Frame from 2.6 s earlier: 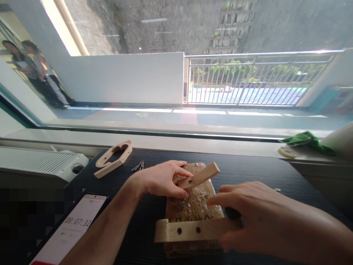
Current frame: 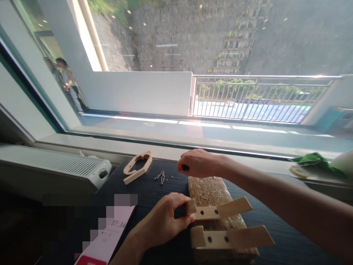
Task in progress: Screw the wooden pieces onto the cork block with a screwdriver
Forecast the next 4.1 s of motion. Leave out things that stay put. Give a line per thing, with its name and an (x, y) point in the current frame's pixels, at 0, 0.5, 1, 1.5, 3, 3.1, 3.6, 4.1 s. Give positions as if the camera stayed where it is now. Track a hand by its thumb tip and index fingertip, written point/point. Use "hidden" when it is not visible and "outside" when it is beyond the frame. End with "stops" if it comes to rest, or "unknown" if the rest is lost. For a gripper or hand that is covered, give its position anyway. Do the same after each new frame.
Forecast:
wooden hook piece with two holes: (217, 211) (212, 213) (206, 214) (215, 212) (203, 215) (202, 215) (200, 216) (202, 220)
black-handled screwdriver: (185, 167) (160, 165) (159, 165) (180, 155) (208, 209) (207, 209) (209, 218) (214, 220)
left hand: (193, 217)/(191, 216) (191, 219)/(188, 219) (191, 219)/(187, 219) (193, 219)/(190, 218) (198, 217)/(194, 215) (198, 217)/(194, 214) (201, 217)/(195, 211) (197, 216)/(199, 194)
right hand: (186, 170)/(183, 175) (162, 171)/(164, 170) (157, 172)/(160, 168) (180, 165)/(180, 167) (205, 213)/(204, 214) (207, 214)/(206, 216) (208, 220)/(206, 221) (210, 219)/(209, 223)

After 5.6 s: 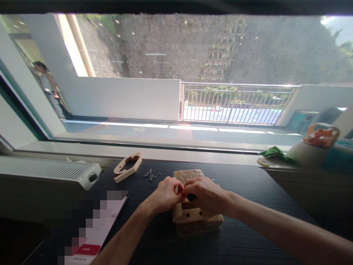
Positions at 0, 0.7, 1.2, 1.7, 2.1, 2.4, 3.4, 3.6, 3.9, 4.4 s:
wooden hook piece with two holes: (189, 201) (196, 197) stops
black-handled screwdriver: (191, 197) (196, 168) (190, 175) stops
right hand: (188, 203)/(186, 203) (188, 162)/(189, 166) (181, 170)/(187, 173) (182, 172)/(187, 175) (182, 172)/(186, 173) (184, 174)/(187, 174) (183, 175)/(187, 174) (183, 176)/(187, 174) (184, 178)/(186, 172) (184, 176)/(186, 170)

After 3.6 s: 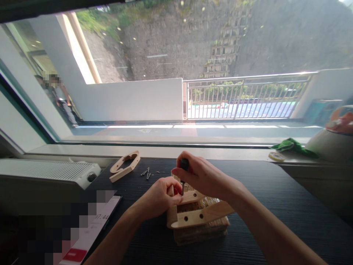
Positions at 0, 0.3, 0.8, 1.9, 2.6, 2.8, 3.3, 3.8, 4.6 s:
right hand: (174, 172)/(180, 170) (175, 174)/(179, 168) (176, 172)/(179, 166) (178, 173)/(172, 167) (176, 172)/(175, 162) (174, 174)/(171, 165) (173, 172)/(173, 164) (173, 172)/(174, 163) (176, 175)/(172, 167)

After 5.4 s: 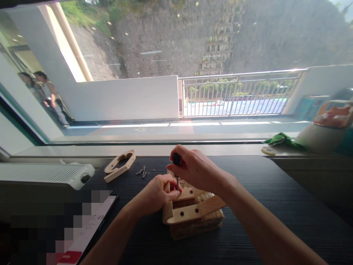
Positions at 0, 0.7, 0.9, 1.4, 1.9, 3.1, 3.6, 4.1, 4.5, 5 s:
right hand: (168, 168)/(172, 162) (168, 170)/(174, 164) (171, 171)/(169, 164) (169, 171)/(168, 161) (170, 168)/(169, 159) (169, 169)/(172, 163) (169, 173)/(172, 164) (178, 167)/(167, 157) (170, 170)/(168, 160) (167, 167)/(169, 161)

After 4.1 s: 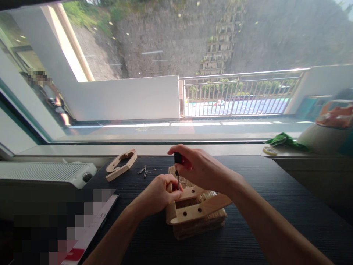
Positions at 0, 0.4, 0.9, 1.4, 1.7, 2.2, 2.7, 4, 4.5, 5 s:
left hand: (182, 194)/(180, 196) (183, 193)/(180, 196) (183, 192)/(177, 196) (183, 193)/(171, 196) (183, 194)/(173, 197) (185, 198)/(179, 197) (184, 196)/(180, 197) stops
right hand: (179, 167)/(169, 156) (171, 169)/(170, 159) (169, 166)/(171, 160) (167, 168)/(168, 159) (172, 165)/(168, 158) (175, 169)/(173, 166) (176, 169)/(175, 167) (174, 168)/(171, 162) (171, 170)/(174, 167) (173, 170)/(174, 167)

